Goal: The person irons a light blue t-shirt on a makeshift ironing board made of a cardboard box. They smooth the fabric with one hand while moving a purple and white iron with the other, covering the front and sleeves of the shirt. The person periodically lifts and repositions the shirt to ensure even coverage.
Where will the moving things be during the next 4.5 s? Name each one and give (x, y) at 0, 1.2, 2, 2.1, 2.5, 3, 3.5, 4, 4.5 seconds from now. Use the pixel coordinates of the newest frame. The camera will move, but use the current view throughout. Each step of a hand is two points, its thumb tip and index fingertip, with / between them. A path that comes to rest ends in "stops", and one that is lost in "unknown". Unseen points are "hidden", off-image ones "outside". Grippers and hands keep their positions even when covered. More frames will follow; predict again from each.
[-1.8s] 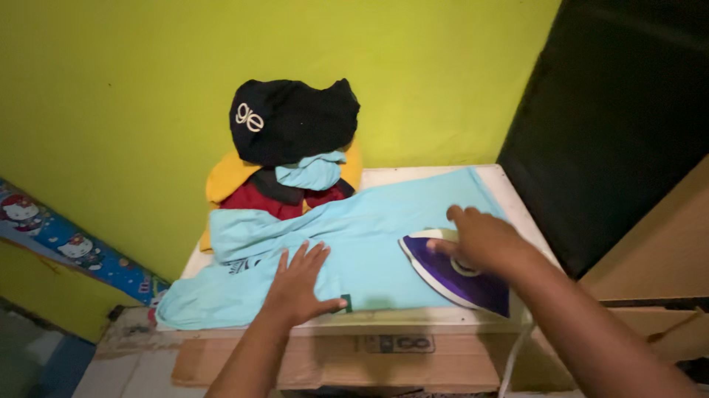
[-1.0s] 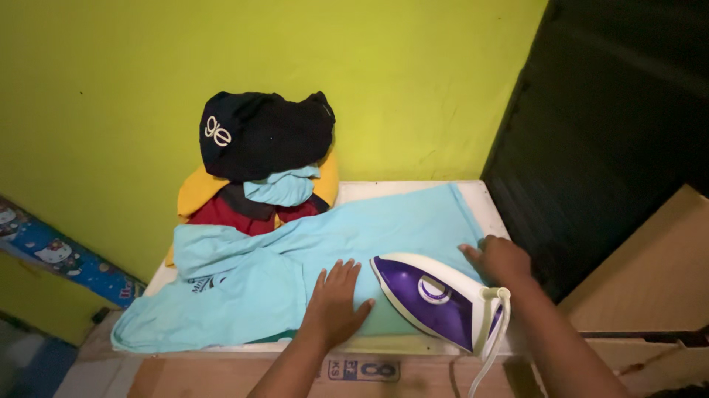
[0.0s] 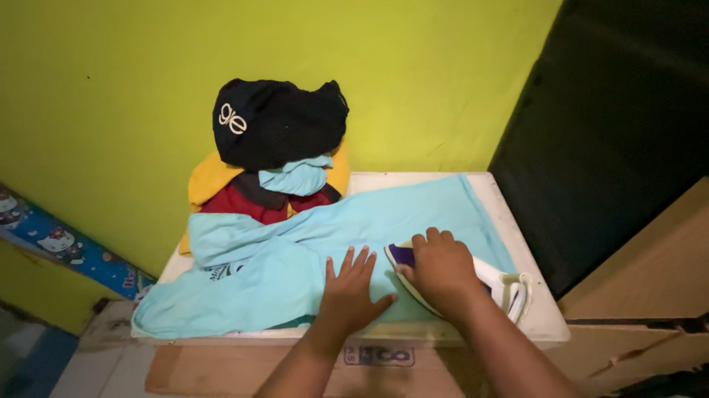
purple and white iron: (454, 283) (477, 278) (482, 262) (480, 260) (525, 238) (503, 262) (499, 255) (504, 261) (505, 269)
right hand: (401, 266)/(421, 246) (442, 250)/(473, 253) (449, 231)/(476, 239) (449, 229)/(476, 235) (507, 204)/(532, 210) (477, 228)/(498, 236) (475, 223)/(497, 228) (480, 228)/(500, 237) (480, 235)/(502, 242)

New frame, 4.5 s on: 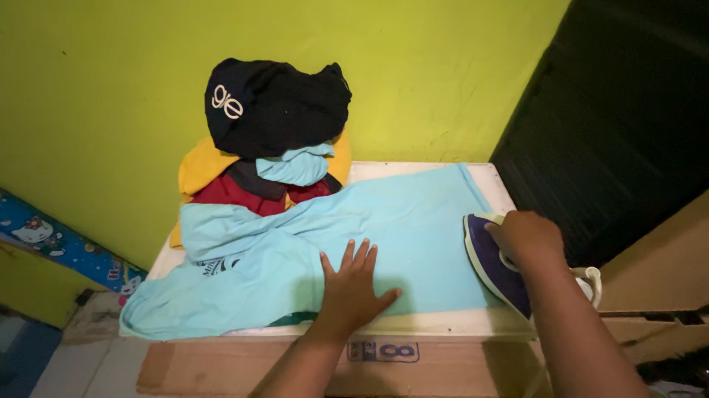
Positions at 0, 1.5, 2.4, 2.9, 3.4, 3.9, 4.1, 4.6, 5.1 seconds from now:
purple and white iron: (514, 263) (458, 273) (449, 274) (450, 265) (459, 259) (478, 276) (480, 263) (500, 288) (488, 259)
left hand: (399, 294)/(371, 247) (400, 293)/(372, 246) (402, 294)/(385, 251) stops
right hand: (488, 228)/(510, 235) (448, 257)/(458, 248) (435, 240)/(430, 222) (443, 225)/(439, 212) (451, 219)/(451, 205) (471, 235)/(472, 220) (475, 224)/(475, 210) (494, 246)/(492, 229) (487, 221)/(486, 209)

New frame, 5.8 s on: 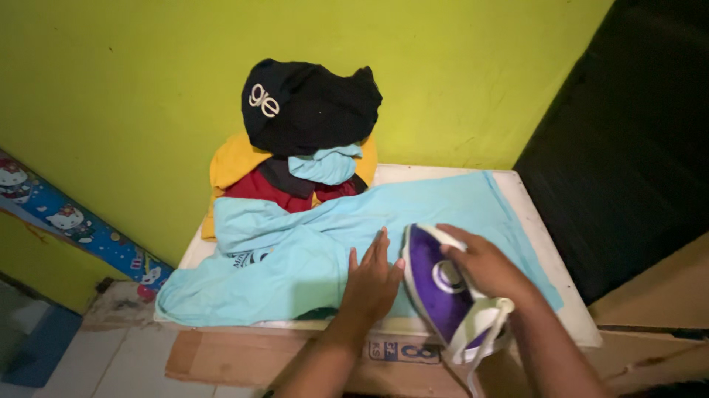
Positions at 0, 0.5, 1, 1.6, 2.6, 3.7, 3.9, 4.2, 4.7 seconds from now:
purple and white iron: (452, 287) (431, 272) (445, 288) (458, 290) (474, 288) (495, 267) (499, 269) (515, 294) (514, 266)
left hand: (402, 262)/(381, 229) (400, 264)/(376, 229) (393, 281)/(386, 240) (406, 281)/(404, 251) stops
right hand: (442, 247)/(440, 232) (421, 230)/(420, 215) (437, 246)/(431, 231) (449, 246)/(445, 232) (468, 246)/(466, 232) (491, 226)/(491, 212) (496, 229)/(498, 215) (510, 250)/(509, 234) (514, 226)/(514, 213)

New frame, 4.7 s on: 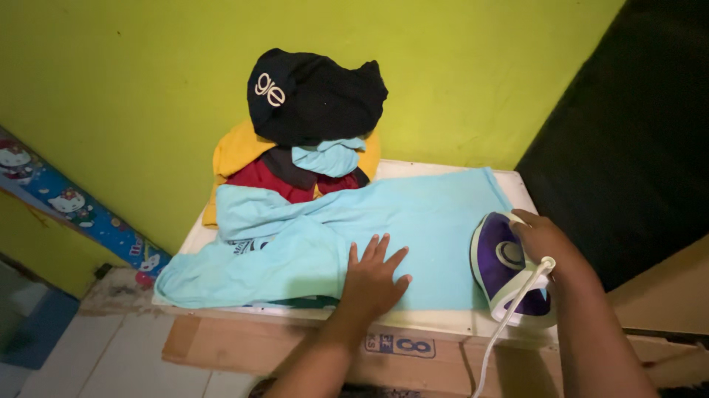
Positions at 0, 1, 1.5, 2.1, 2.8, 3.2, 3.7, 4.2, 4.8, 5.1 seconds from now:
purple and white iron: (511, 265) (531, 276) (519, 271) (516, 280) stops
light blue t-shirt: (357, 239) (387, 243) (407, 240) (398, 245) (403, 246) (401, 244) (412, 242) (410, 247) (401, 244) (401, 244)
left hand: (408, 279)/(405, 249) (440, 284)/(433, 251) (434, 254)/(429, 230) (250, 259)/(237, 242) (229, 230)/(224, 223) (264, 222)/(233, 214) (290, 207)/(286, 205) (276, 249)/(273, 223) (274, 284)/(260, 277) (249, 274)/(244, 279)
right hand: (513, 225)/(513, 213) (519, 233)/(518, 221) (509, 230)/(510, 216) (368, 246)/(373, 223) (363, 246)/(368, 229) (373, 249)/(378, 230) (374, 251)/(380, 231) (378, 251)/(383, 231) (351, 220)/(339, 220) (348, 218)/(341, 216)

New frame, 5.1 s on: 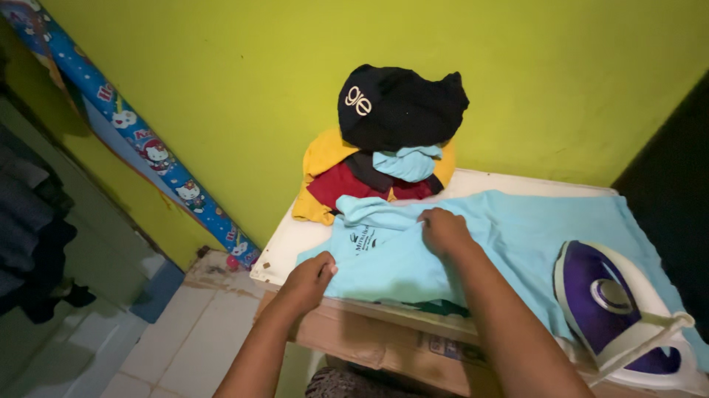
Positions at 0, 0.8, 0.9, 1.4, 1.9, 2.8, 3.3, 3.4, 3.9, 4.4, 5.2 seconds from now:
left hand: (335, 267)/(329, 272) (311, 287)/(311, 266) (311, 285)/(311, 267) (307, 280)/(310, 268) (426, 272)/(423, 248) (440, 291)/(427, 245) (422, 291)/(423, 265) (426, 287)/(426, 268) (429, 295)/(420, 284) (434, 290)/(423, 243) (436, 287)/(429, 242)
right hand: (426, 225)/(419, 223) (458, 310)/(462, 291) (460, 306)/(458, 293) (472, 319)/(471, 306) (446, 237)/(456, 248) (453, 256)/(452, 239) (414, 290)/(405, 275) (438, 277)/(428, 265) (436, 257)/(445, 240) (451, 244)/(444, 231) (381, 262)/(387, 240)

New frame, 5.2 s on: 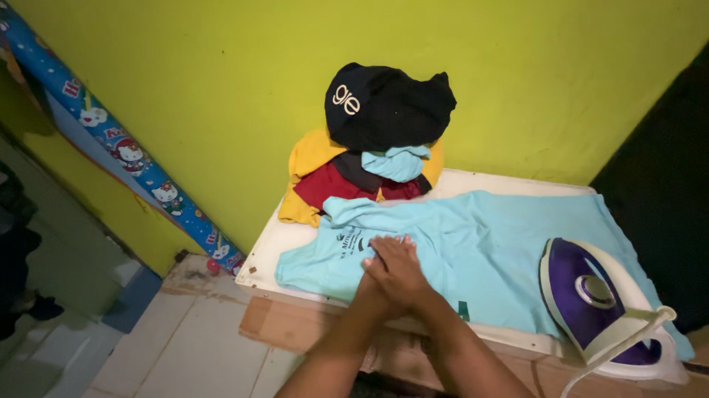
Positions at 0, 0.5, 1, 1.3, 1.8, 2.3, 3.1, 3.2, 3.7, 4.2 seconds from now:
purple and white iron: (602, 304) (602, 304) (602, 304) (602, 304) (602, 304) (602, 304) (602, 304) (602, 304) (599, 306) (445, 272)
left hand: (422, 286)/(415, 242) (388, 282)/(386, 249) (304, 270)/(300, 263) (296, 267)/(297, 267) (302, 266)/(302, 255) (358, 293)/(353, 264) (360, 297)/(353, 266) (361, 296)/(354, 266) (362, 296)/(353, 264) (293, 305)/(275, 273)
right hand: (367, 263)/(373, 241) (412, 266)/(430, 236) (414, 265)/(433, 236) (414, 264)/(432, 233) (413, 265)/(433, 233) (352, 287)/(354, 253) (445, 245)/(473, 222) (489, 238)/(518, 215) (573, 273)/(621, 284) (425, 256)/(465, 243)

